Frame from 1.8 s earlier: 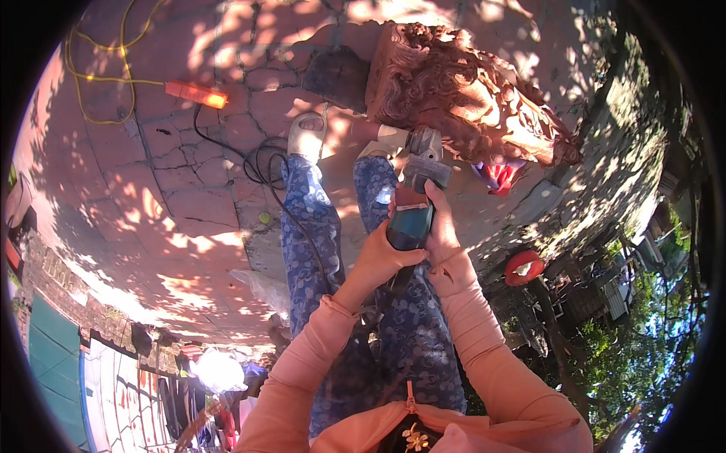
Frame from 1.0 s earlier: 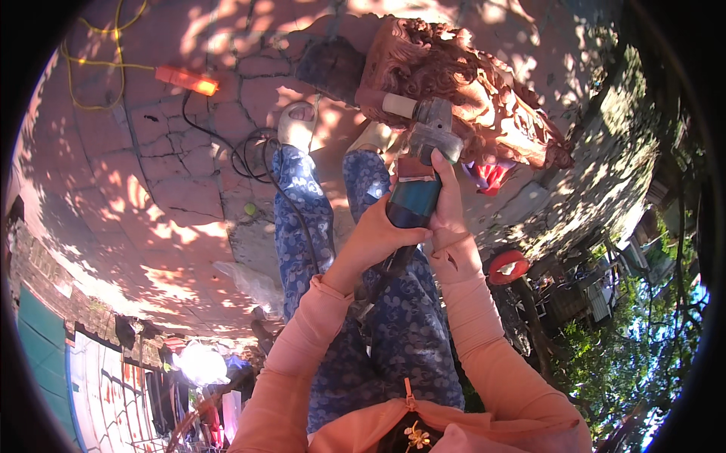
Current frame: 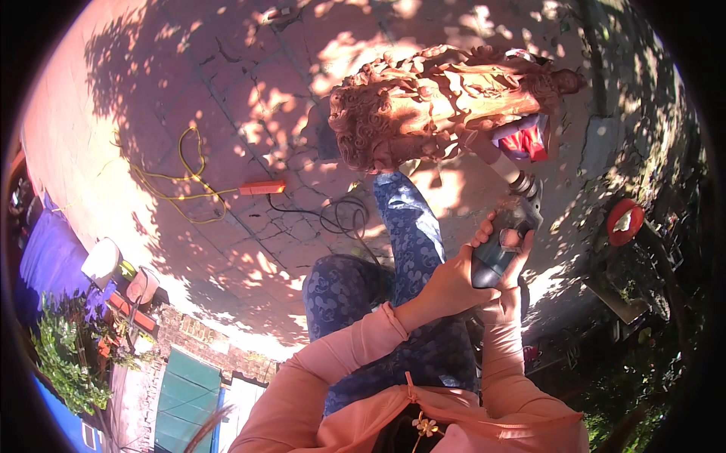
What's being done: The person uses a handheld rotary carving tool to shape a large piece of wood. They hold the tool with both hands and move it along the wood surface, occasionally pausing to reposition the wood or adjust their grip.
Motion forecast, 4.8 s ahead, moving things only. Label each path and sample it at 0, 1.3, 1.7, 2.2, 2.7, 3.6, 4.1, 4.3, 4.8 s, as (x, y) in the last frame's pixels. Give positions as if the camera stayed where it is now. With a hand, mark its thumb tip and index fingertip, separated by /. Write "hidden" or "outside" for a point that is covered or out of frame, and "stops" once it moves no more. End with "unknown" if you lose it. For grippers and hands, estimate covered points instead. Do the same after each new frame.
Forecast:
teal angle grinder with sanding drum: (505, 236) (302, 305) (258, 303) (266, 294) (298, 285) (257, 160) (262, 134) (263, 133) (285, 148)
left hand: (496, 296)/(469, 253) (374, 84)/(377, 69) (379, 77)/(376, 61) (377, 76)/(371, 63) (382, 52)/(383, 30) (215, 173)/(237, 133) (225, 148)/(246, 111) (227, 145)/(250, 109) (249, 156)/(273, 129)
right hand: (537, 230)/(493, 215) (296, 330)/(297, 287) (251, 329)/(261, 282) (260, 322)/(269, 276) (292, 308)/(300, 264) (268, 188)/(278, 146) (269, 158)/(279, 123) (271, 156)/(283, 126) (287, 170)/(307, 145)

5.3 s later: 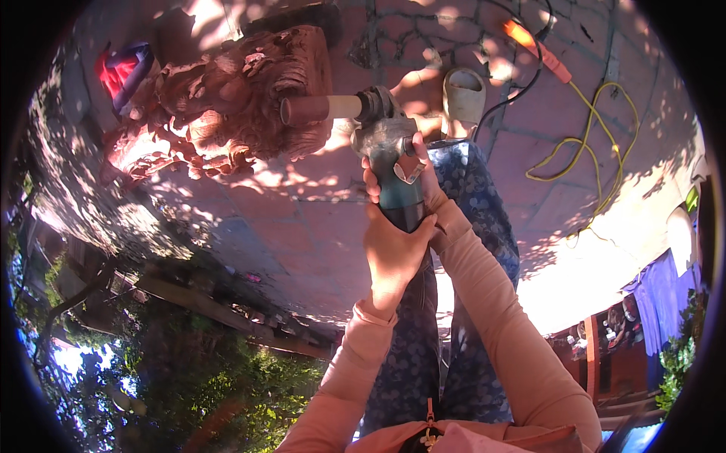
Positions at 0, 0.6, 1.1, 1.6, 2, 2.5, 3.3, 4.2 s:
teal angle grinder with sanding drum: (394, 172) (377, 163) (377, 138) (392, 162) (399, 166) (412, 128) (412, 149) (398, 193)
left hand: (433, 216)/(386, 208) (412, 215)/(363, 204) (407, 191)/(360, 180) (426, 211)/(381, 200) (434, 213)/(393, 202) (449, 188)/(406, 165) (443, 210)/(405, 189) (423, 265)/(403, 203)
right hand: (424, 130)/(364, 156) (414, 128)/(350, 156) (415, 101)/(349, 123) (427, 120)/(362, 152) (429, 121)/(370, 157) (449, 78)/(373, 110) (451, 101)/(377, 136) (426, 143)/(375, 168)

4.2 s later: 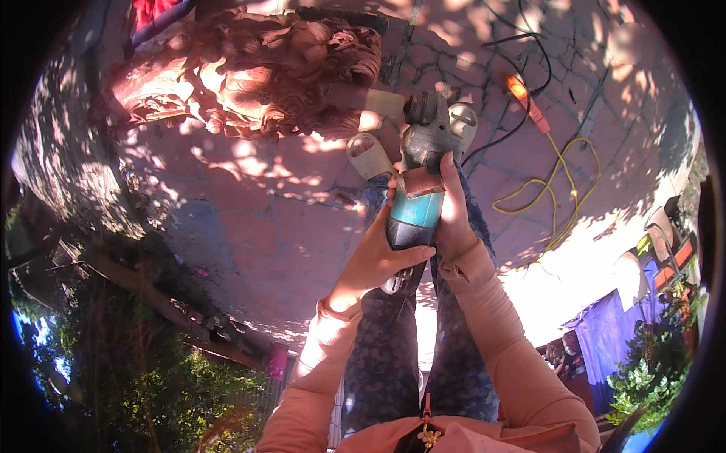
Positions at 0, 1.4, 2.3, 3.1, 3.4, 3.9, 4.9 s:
teal angle grinder with sanding drum: (420, 187) (412, 177) (427, 173) (437, 171) (443, 158) (440, 171) (438, 160)
left hand: (433, 250)/(416, 198) (396, 253)/(390, 195) (421, 246)/(412, 188) (451, 225)/(423, 184) (461, 204)/(428, 176) (455, 219)/(426, 185) (456, 205)/(420, 186)
right hand: (455, 151)/(400, 164) (445, 154)/(400, 143) (461, 152)/(411, 141) (471, 141)/(416, 144) (481, 124)/(422, 129) (469, 145)/(418, 147) (475, 133)/(414, 144)

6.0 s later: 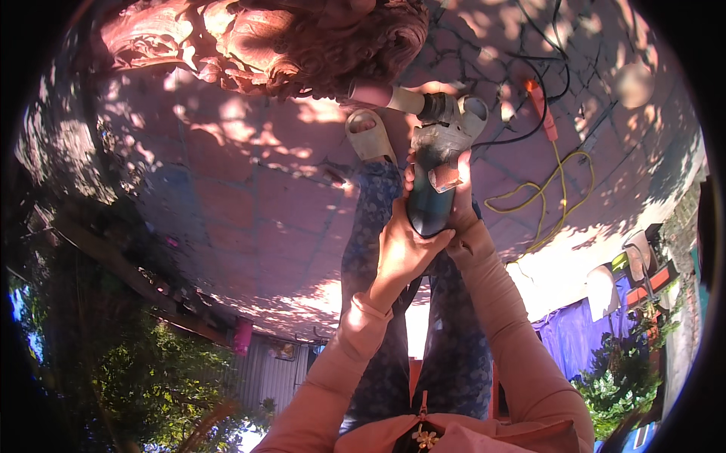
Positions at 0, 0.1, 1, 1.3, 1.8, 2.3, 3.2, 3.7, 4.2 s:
teal angle grinder with sanding drum: (436, 176) (437, 178) (520, 187) (491, 186) (447, 162) (439, 117) (489, 134) (472, 138) (446, 134)
left hand: (452, 233)/(415, 199) (448, 240)/(414, 200) (530, 268)/(475, 222) (503, 266)/(449, 227) (471, 222)/(416, 204) (466, 168)/(403, 137) (517, 193)/(453, 167) (504, 197)/(437, 174) (469, 188)/(407, 169)
right hand: (468, 150)/(410, 161) (470, 151)/(410, 160) (570, 167)/(505, 159) (535, 170)/(474, 157) (480, 139)/(422, 142) (473, 100)/(419, 94) (517, 113)/(465, 106) (502, 122)/(450, 112) (479, 112)/(422, 108)

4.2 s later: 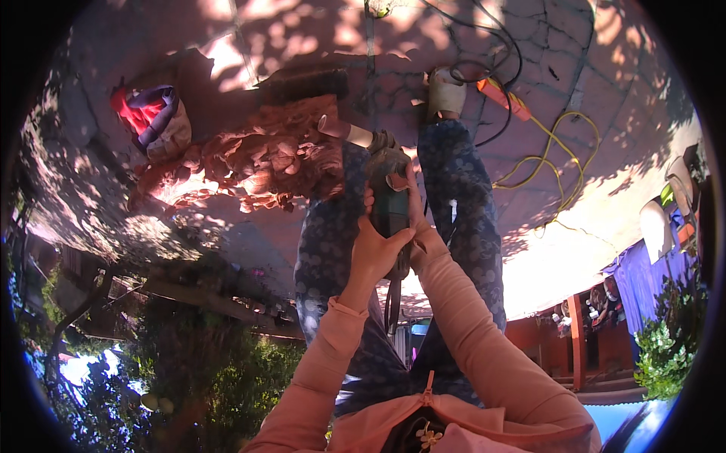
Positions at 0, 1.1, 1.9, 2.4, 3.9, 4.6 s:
teal angle grinder with sanding drum: (389, 195) (379, 177) (382, 183) (375, 184) (380, 151) (384, 166)
left hand: (408, 230)/(375, 223) (393, 209)/(380, 199) (396, 224)/(392, 210) (389, 222)/(386, 208) (387, 182)/(399, 181) (401, 195)/(395, 188)
right hand: (413, 162)/(368, 184) (404, 137)/(364, 158) (401, 142)/(366, 166) (395, 140)/(362, 164) (382, 106)/(362, 136) (402, 125)/(366, 147)

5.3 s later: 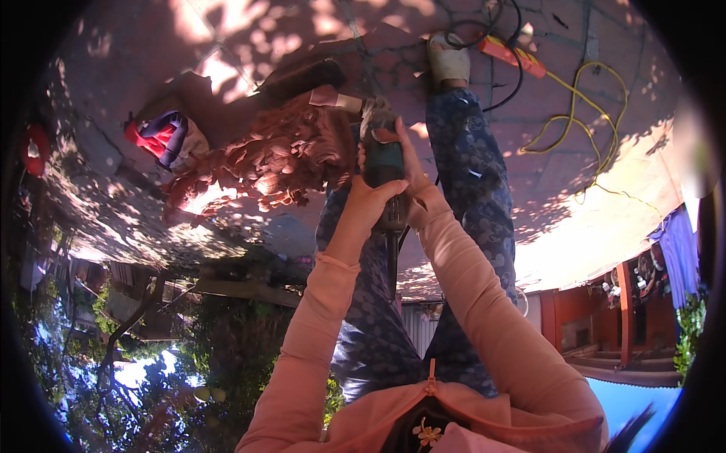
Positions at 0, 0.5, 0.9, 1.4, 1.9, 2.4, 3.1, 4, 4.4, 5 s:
teal angle grinder with sanding drum: (382, 154) (389, 175) (386, 192) (387, 195) (390, 191) (377, 180) (368, 169) (364, 132) (390, 148) (402, 156)
left hand: (403, 182)/(395, 173) (407, 209)/(383, 201) (404, 230)/(375, 222) (404, 231)/(378, 219) (406, 223)/(388, 207) (392, 217)/(383, 202) (379, 209)/(388, 193) (381, 158)/(383, 151) (415, 187)/(407, 173) (435, 263)/(410, 198)
right hand: (402, 116)/(366, 141) (410, 140)/(367, 166) (409, 159)/(364, 181) (411, 160)/(366, 185) (413, 151)/(372, 178) (392, 134)/(359, 162) (367, 118)/(353, 150) (363, 85)/(348, 116) (400, 92)/(369, 131) (432, 62)/(372, 120)

